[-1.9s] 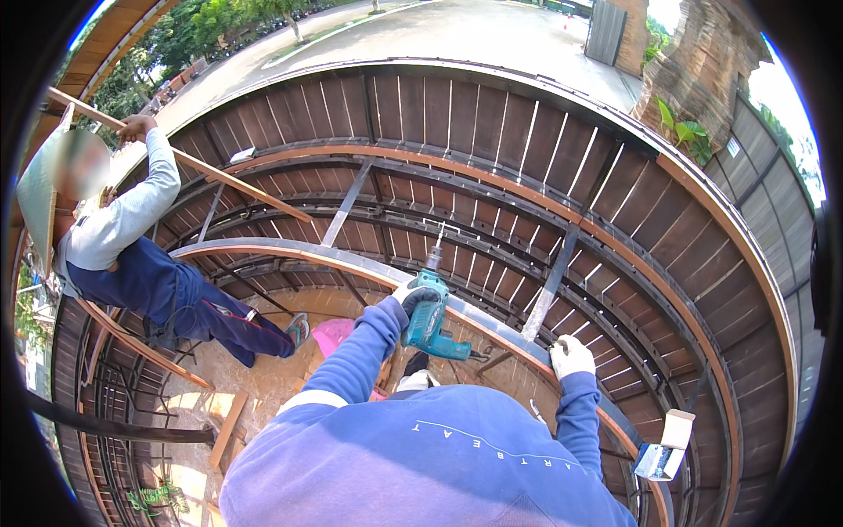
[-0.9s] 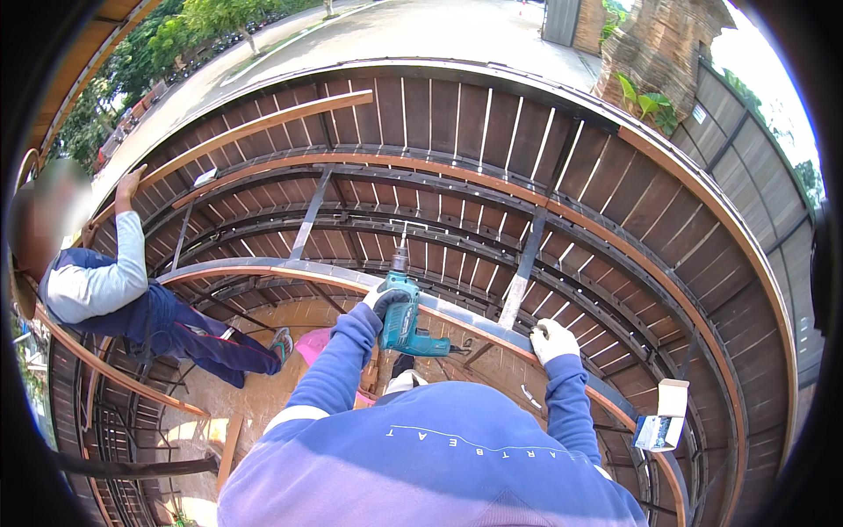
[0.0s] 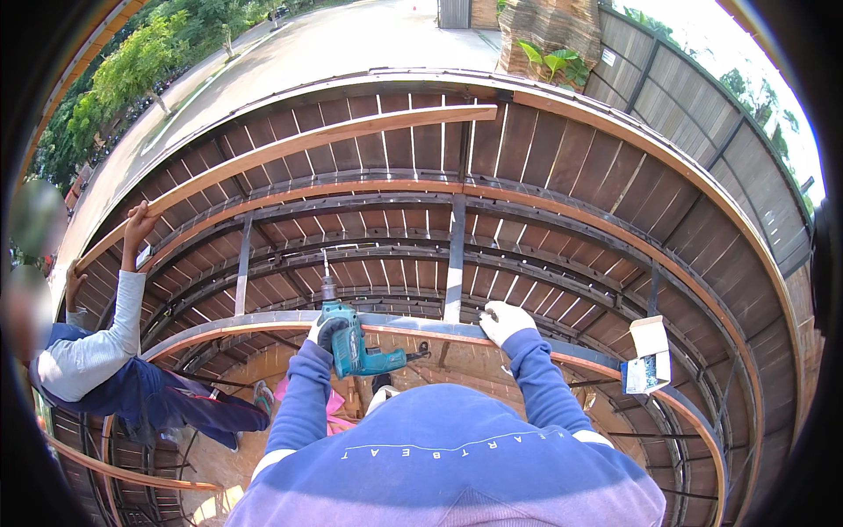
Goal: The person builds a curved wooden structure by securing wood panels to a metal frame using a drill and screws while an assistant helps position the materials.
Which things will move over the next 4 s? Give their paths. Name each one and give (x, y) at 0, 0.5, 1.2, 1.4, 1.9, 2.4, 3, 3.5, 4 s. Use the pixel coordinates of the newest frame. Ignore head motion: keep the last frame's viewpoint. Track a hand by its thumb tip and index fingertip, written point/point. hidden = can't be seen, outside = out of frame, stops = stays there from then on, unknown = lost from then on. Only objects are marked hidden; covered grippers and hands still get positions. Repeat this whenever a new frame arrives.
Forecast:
teal electric drill: (346, 341) (348, 342) (347, 344) (347, 343) (350, 343) (349, 335) (404, 287) (463, 251) (532, 196)
long thin wooden strip: (250, 161) (250, 161) (250, 161) (250, 161) (250, 161) (250, 161) (250, 161) (250, 161) (315, 98)
left hand: (341, 322)/(348, 312) (342, 322)/(350, 312) (339, 322)/(347, 312) (342, 322)/(344, 312) (341, 325)/(350, 314) (349, 314)/(355, 308) (409, 253)/(424, 257) (471, 224)/(489, 225) (459, 113)/(459, 78)
right hand: (483, 317)/(490, 311) (484, 316)/(490, 310) (483, 316)/(489, 312) (485, 316)/(489, 307) (500, 255)/(503, 234) (455, 330)/(459, 310) (413, 352)/(441, 298) (457, 303)/(487, 262) (518, 242)/(551, 209)

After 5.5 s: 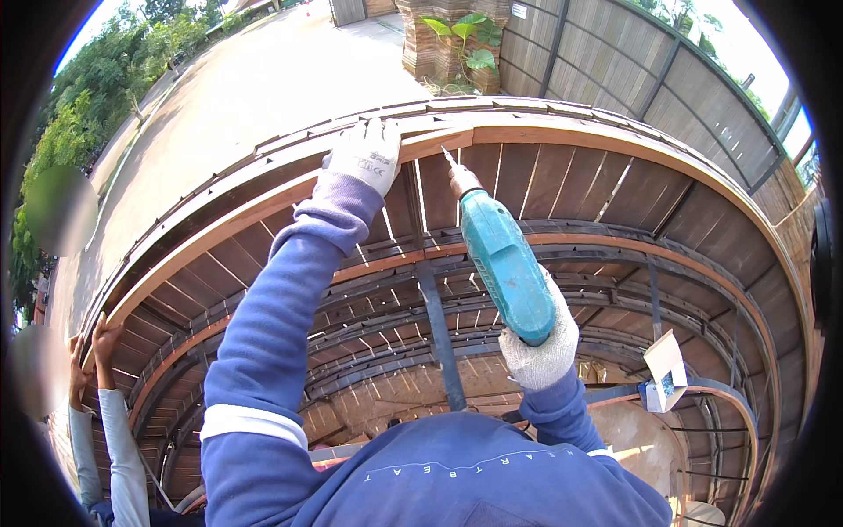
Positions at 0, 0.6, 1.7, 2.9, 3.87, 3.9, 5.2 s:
teal electric drill: (504, 261) (522, 250) (524, 249) (517, 254) (521, 250) (521, 250) (506, 265)
long thin wooden strip: (237, 221) (180, 256) (168, 254) (240, 203) (175, 240) (176, 240) (249, 205)
left hand: (391, 165)/(385, 124) (274, 216)/(252, 161) (243, 212)/(227, 179) (239, 215)/(220, 180) (247, 203)/(228, 161) (248, 203)/(228, 161) (236, 217)/(228, 160)
right hand: (508, 323)/(537, 269) (527, 317)/(545, 274) (525, 315)/(543, 279) (518, 328)/(539, 279) (523, 326)/(545, 268) (524, 325)/(545, 268) (491, 336)/(528, 276)

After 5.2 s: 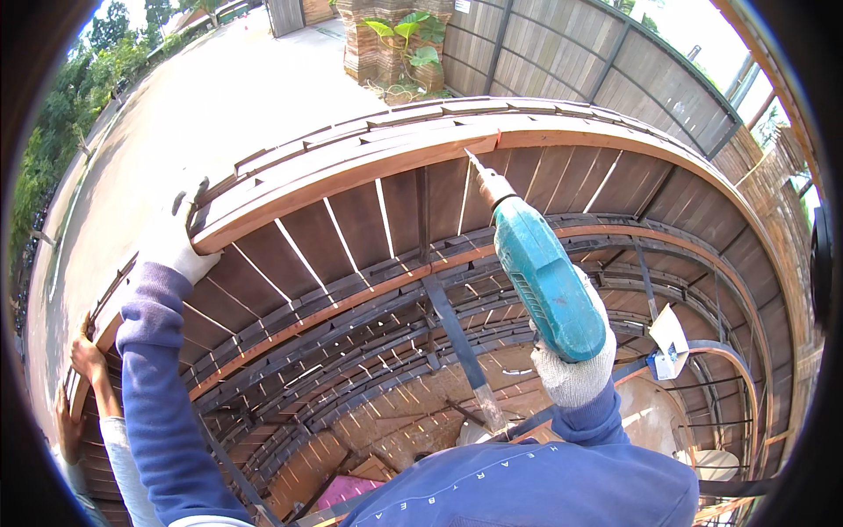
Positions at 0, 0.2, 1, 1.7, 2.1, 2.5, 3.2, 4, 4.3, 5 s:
teal electric drill: (544, 273) (546, 272) (543, 278) (545, 285) (549, 279) hidden hidden (557, 275) (555, 271) (577, 335)
long thin wooden strip: (217, 237) (214, 239) (206, 247) (199, 254) (191, 261) (181, 266) hidden hidden hidden (189, 237)
left hand: (211, 256)/(192, 186) (207, 256)/(196, 185) (356, 186)/(359, 114) (355, 183)/(360, 115) (355, 179)/(362, 112) (360, 182)/(359, 125) unknown
right hand: (541, 346)/(566, 280) (543, 343)/(571, 274) (545, 339)/(571, 273) (578, 304)/(569, 275) (581, 297)/(573, 267) unknown

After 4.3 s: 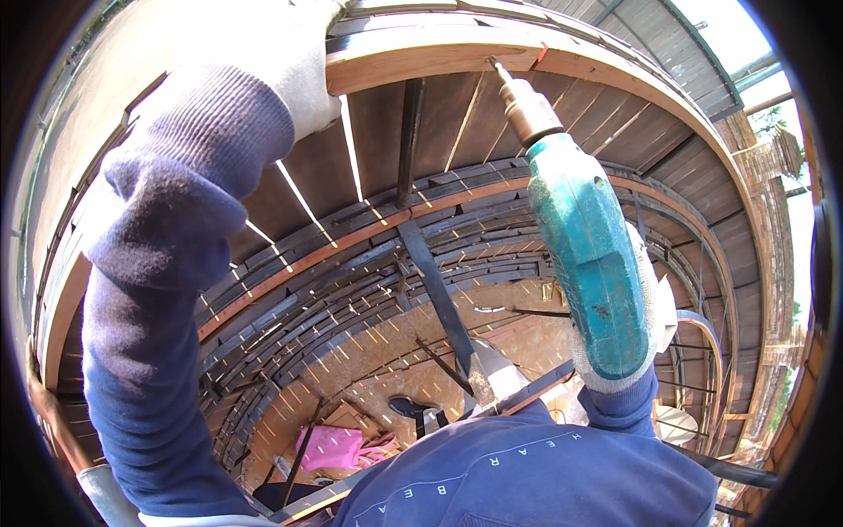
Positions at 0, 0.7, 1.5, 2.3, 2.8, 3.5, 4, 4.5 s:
teal electric drill: (585, 248) (610, 341) (658, 411) (671, 392) (680, 378) (645, 423) (592, 464) (552, 499)
long thin wooden strip: hidden (103, 222) (49, 379) stops
right hand: (635, 273)/(615, 232) (598, 422)/(603, 347) (663, 450)/(664, 393) (669, 419)/(670, 391) (676, 408)/(677, 380) (669, 443)/(644, 393) (624, 488)/(591, 428) (588, 523)/(564, 460)

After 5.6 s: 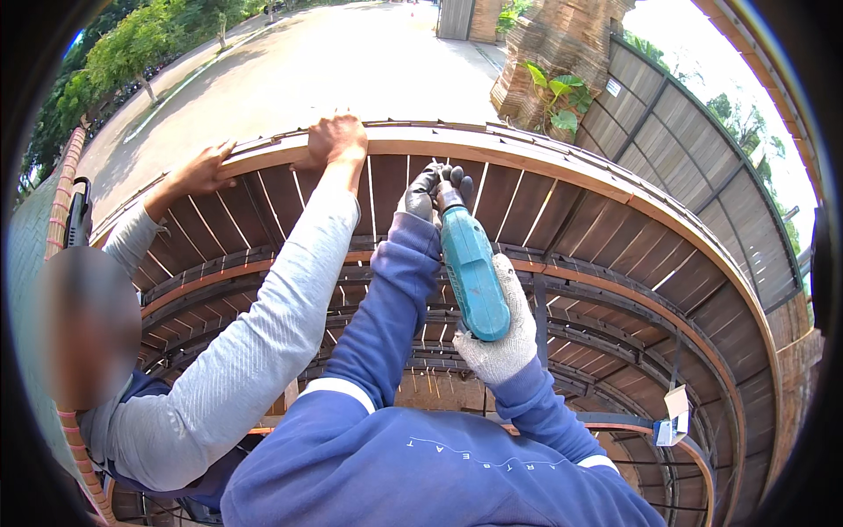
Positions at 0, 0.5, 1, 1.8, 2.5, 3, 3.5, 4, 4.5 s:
teal electric drill: (472, 270) (451, 253) (448, 248) (443, 256) (431, 247) (432, 245) (431, 244) (435, 249) (445, 304)
left hand: (431, 164)/(438, 167) (423, 164)/(431, 164) (424, 165)/(429, 163) (424, 209)/(462, 205) (423, 210)/(456, 205) (386, 161)/(392, 153) (360, 125)/(358, 123) (349, 130)/(353, 130) (431, 263)/(462, 254)
right hand: (462, 332)/(499, 261) (449, 314)/(476, 241) (443, 309)/(470, 239) (422, 314)/(455, 251) (419, 307)/(444, 236) (422, 295)/(440, 223) (422, 295)/(433, 212) (429, 286)/(443, 219) (438, 367)/(462, 284)

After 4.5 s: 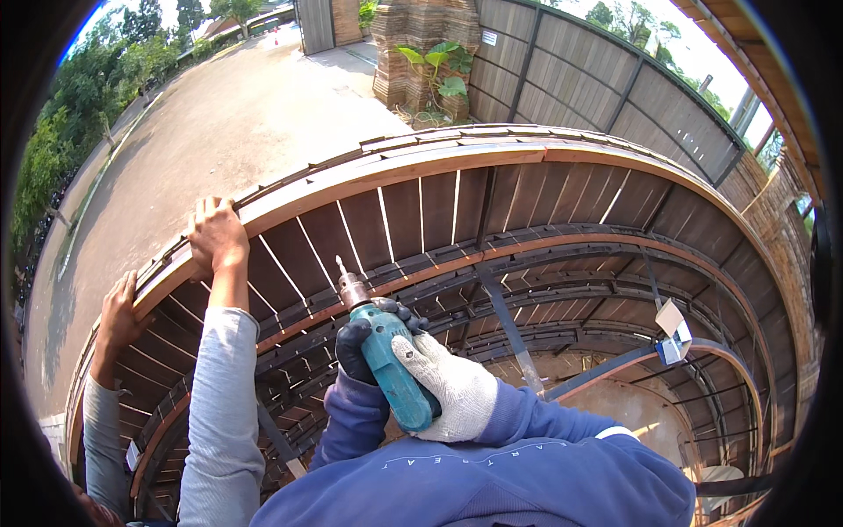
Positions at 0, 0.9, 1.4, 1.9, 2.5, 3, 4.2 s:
teal electric drill: (391, 362) (524, 410) (522, 408) (524, 408) (573, 426) (578, 461) (561, 451)
left hand: (360, 328)/(388, 302) (528, 402)/(516, 384) (562, 393)/(543, 381) (563, 390)/(544, 382) (596, 420)/(581, 402) (595, 454)/(574, 442) (567, 445)/(552, 431)
right hand: (413, 422)/(399, 339) (685, 339)/(683, 337) (667, 335)/(667, 332) (684, 328)/(686, 322) (635, 376)/(631, 367) (624, 413)/(602, 419) (677, 339)/(676, 339)

